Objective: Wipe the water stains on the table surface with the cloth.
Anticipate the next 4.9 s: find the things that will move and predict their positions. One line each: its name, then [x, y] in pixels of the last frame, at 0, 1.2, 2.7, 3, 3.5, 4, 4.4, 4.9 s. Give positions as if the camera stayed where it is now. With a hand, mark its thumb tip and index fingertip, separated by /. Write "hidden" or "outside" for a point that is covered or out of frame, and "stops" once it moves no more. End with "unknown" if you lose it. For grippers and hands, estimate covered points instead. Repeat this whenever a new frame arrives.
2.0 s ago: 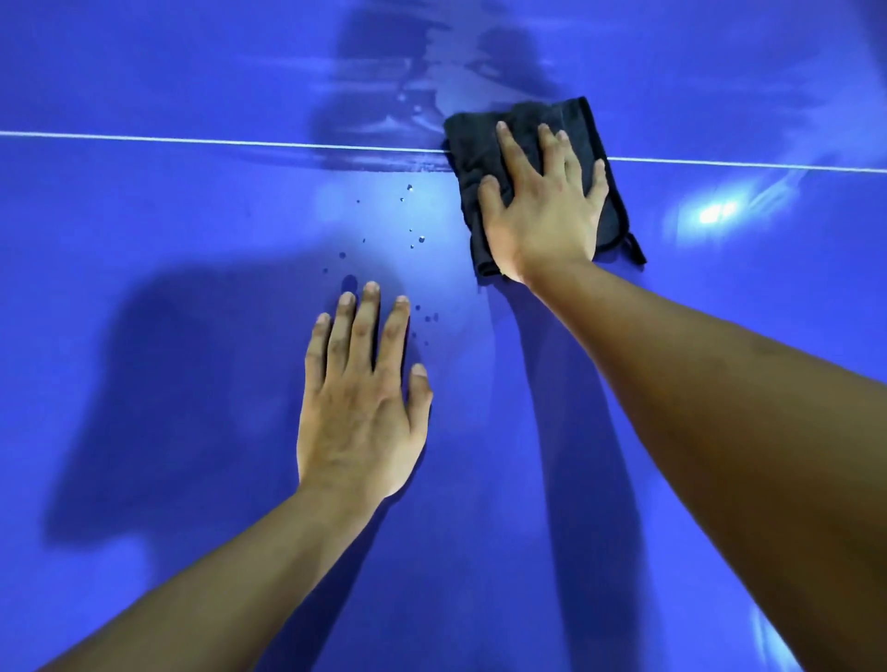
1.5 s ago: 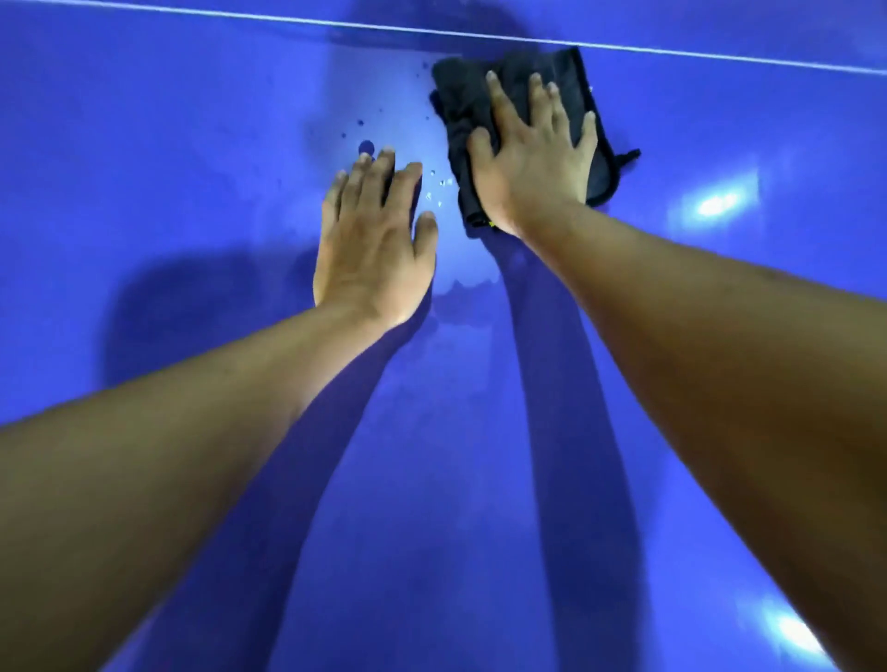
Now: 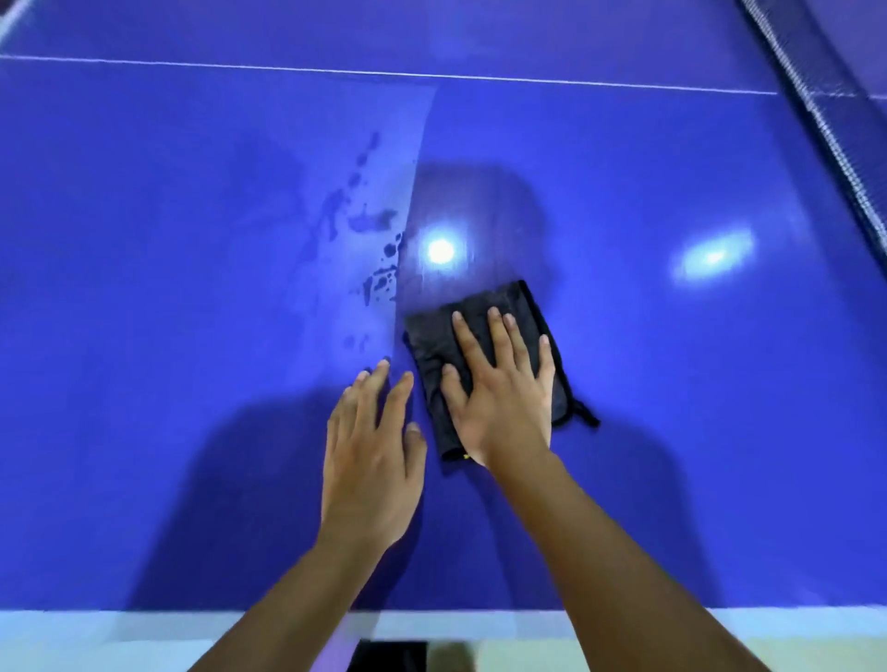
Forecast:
dark gray cleaning cloth: [488, 369] [533, 118] [460, 179] [529, 182] [824, 216] [756, 226] [504, 236] [471, 259]
left hand: [407, 429]/[401, 386] [583, 235]/[570, 215] [507, 297]/[493, 273] [567, 311]/[554, 283] [637, 348]/[609, 311] [633, 347]/[612, 302] [511, 435]/[493, 381] [504, 435]/[485, 386]
right hand: [453, 365]/[466, 314] [511, 109]/[514, 83] [432, 184]/[427, 146] [506, 183]/[502, 149] [799, 207]/[811, 178] [727, 214]/[749, 186] [471, 237]/[484, 196] [446, 268]/[438, 228]

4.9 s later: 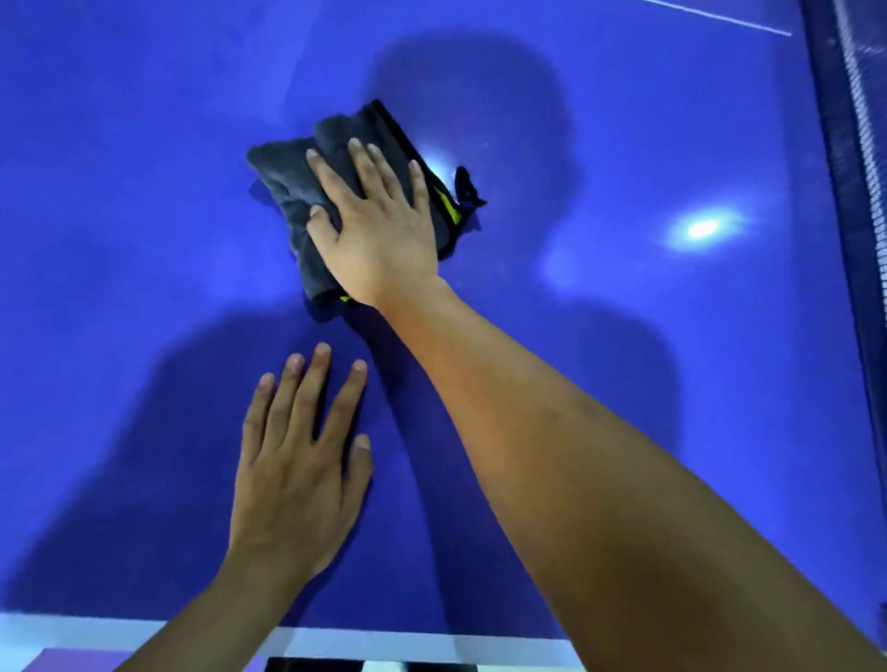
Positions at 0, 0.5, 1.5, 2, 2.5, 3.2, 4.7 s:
dark gray cleaning cloth: [360, 202] [797, 332] [333, 317] [379, 346] [838, 468] [626, 481] [837, 618]
left hand: [354, 433]/[347, 369] [452, 496]/[437, 426] [223, 654]/[235, 575] outside/[394, 597] [446, 636]/[449, 566] outside/[282, 609] outside/[467, 671]
right hand: [321, 210]/[319, 153] [770, 321]/[793, 280] [279, 318]/[309, 253] [334, 351]/[353, 286] [809, 453]/[841, 410] [588, 471]/[626, 416] [814, 610]/[849, 557]

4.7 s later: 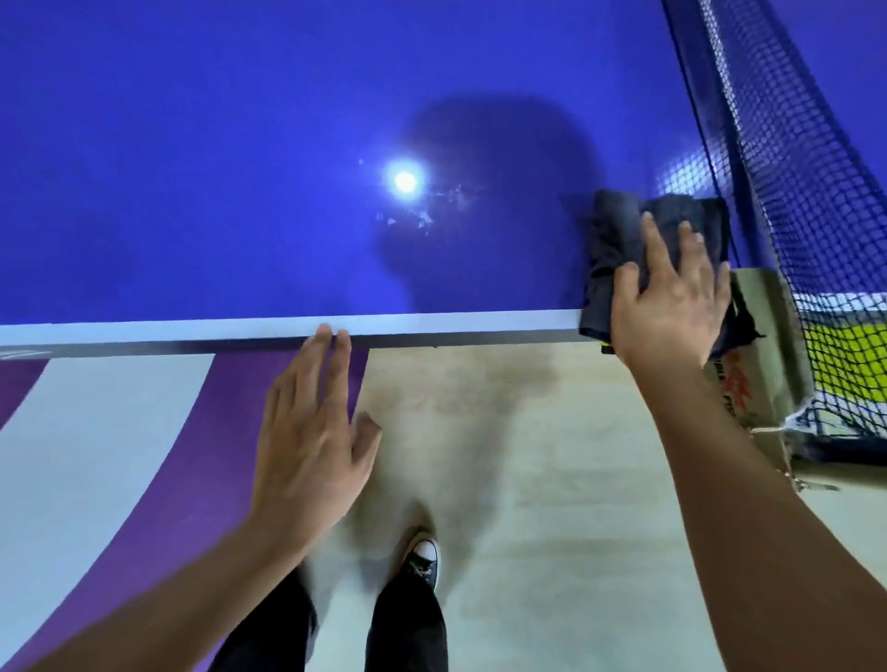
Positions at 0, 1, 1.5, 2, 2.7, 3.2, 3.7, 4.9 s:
dark gray cleaning cloth: [658, 273] [84, 280] [72, 192] outside outside outside outside outside
left hand: [359, 417]/[331, 343] outside outside outside outside outside outside outside
right hand: [634, 266]/[659, 220] [31, 277]/[64, 222] [34, 197]/[51, 141] outside outside outside outside outside

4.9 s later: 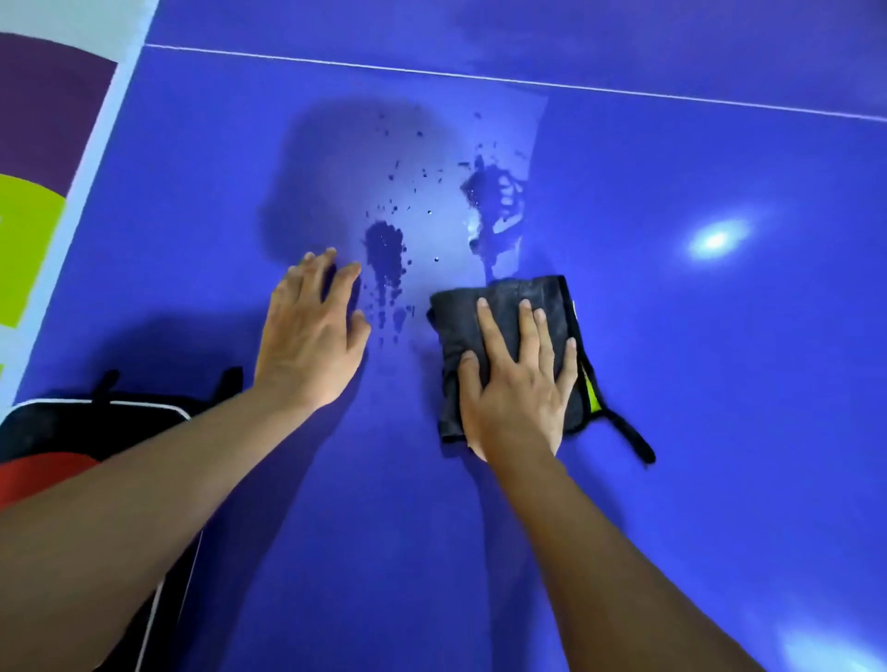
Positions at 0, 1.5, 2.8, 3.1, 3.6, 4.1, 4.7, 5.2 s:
dark gray cleaning cloth: [509, 360] [423, 238] [314, 411] [279, 579] [291, 311] [88, 294] [421, 261] [178, 223]
left hand: [347, 317]/[339, 275] [331, 275]/[333, 234] [73, 559]/[98, 529] [51, 507]/[91, 486] [53, 491]/[94, 441] [60, 463]/[97, 439] [101, 322]/[118, 299] [96, 340]/[123, 310]
right hand: [475, 355]/[493, 302] [390, 235]/[401, 194] [271, 415]/[296, 356] [228, 583]/[260, 508] [254, 310]/[268, 259] [52, 324]/[16, 291] [387, 271]/[388, 229] [136, 235]/[123, 193]

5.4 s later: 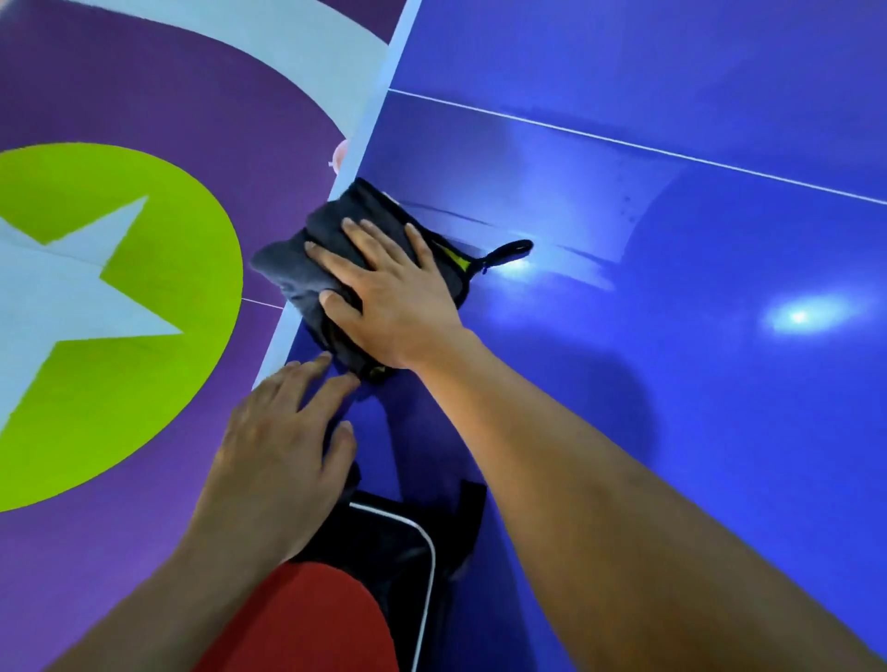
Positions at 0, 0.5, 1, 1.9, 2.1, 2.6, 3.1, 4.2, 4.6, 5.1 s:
dark gray cleaning cloth: [366, 277] [690, 327] [605, 262] [701, 283] [721, 272] [467, 151] [525, 173] [514, 182] [396, 160] [798, 211]
left hand: [347, 425]/[351, 385] [386, 339]/[396, 299] [367, 312]/[373, 266] [384, 282]/[376, 248] [383, 280]/[374, 236] [383, 275]/[374, 234] [378, 275]/[372, 234] [365, 317]/[352, 267] [368, 312]/[347, 270] [565, 396]/[564, 336]
right hand: [333, 290]/[318, 242] [655, 300]/[686, 269] [572, 240]/[602, 208] [677, 267]/[694, 230] [700, 248]/[724, 221] [438, 143]/[441, 107] [502, 161]/[504, 129] [483, 172]/[497, 135] [370, 153]/[368, 117] [778, 200]/[788, 166]

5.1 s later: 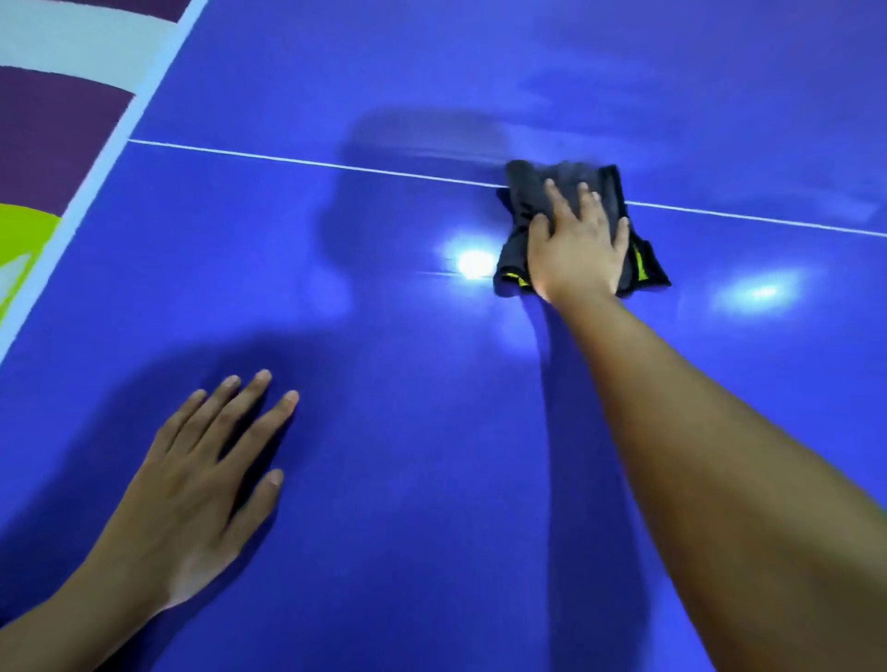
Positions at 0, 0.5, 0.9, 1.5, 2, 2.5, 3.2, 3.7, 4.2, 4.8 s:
dark gray cleaning cloth: [571, 229] [663, 332] [276, 287] [94, 327] [604, 374] [713, 462] [55, 453] [634, 563] [672, 637] outside
left hand: [273, 471]/[287, 399] [287, 471]/[295, 403] [44, 491]/[73, 434] [48, 566]/[84, 515] [384, 662]/[362, 542] outside/[288, 655] outside outside outside outside
right hand: [544, 219]/[557, 182] [636, 315]/[659, 279] [237, 285]/[258, 234] [54, 347]/[51, 294] [571, 372]/[584, 319] [675, 440]/[708, 394] [9, 491]/[1, 429] [600, 564]/[614, 497] [636, 623]/[661, 556] outside

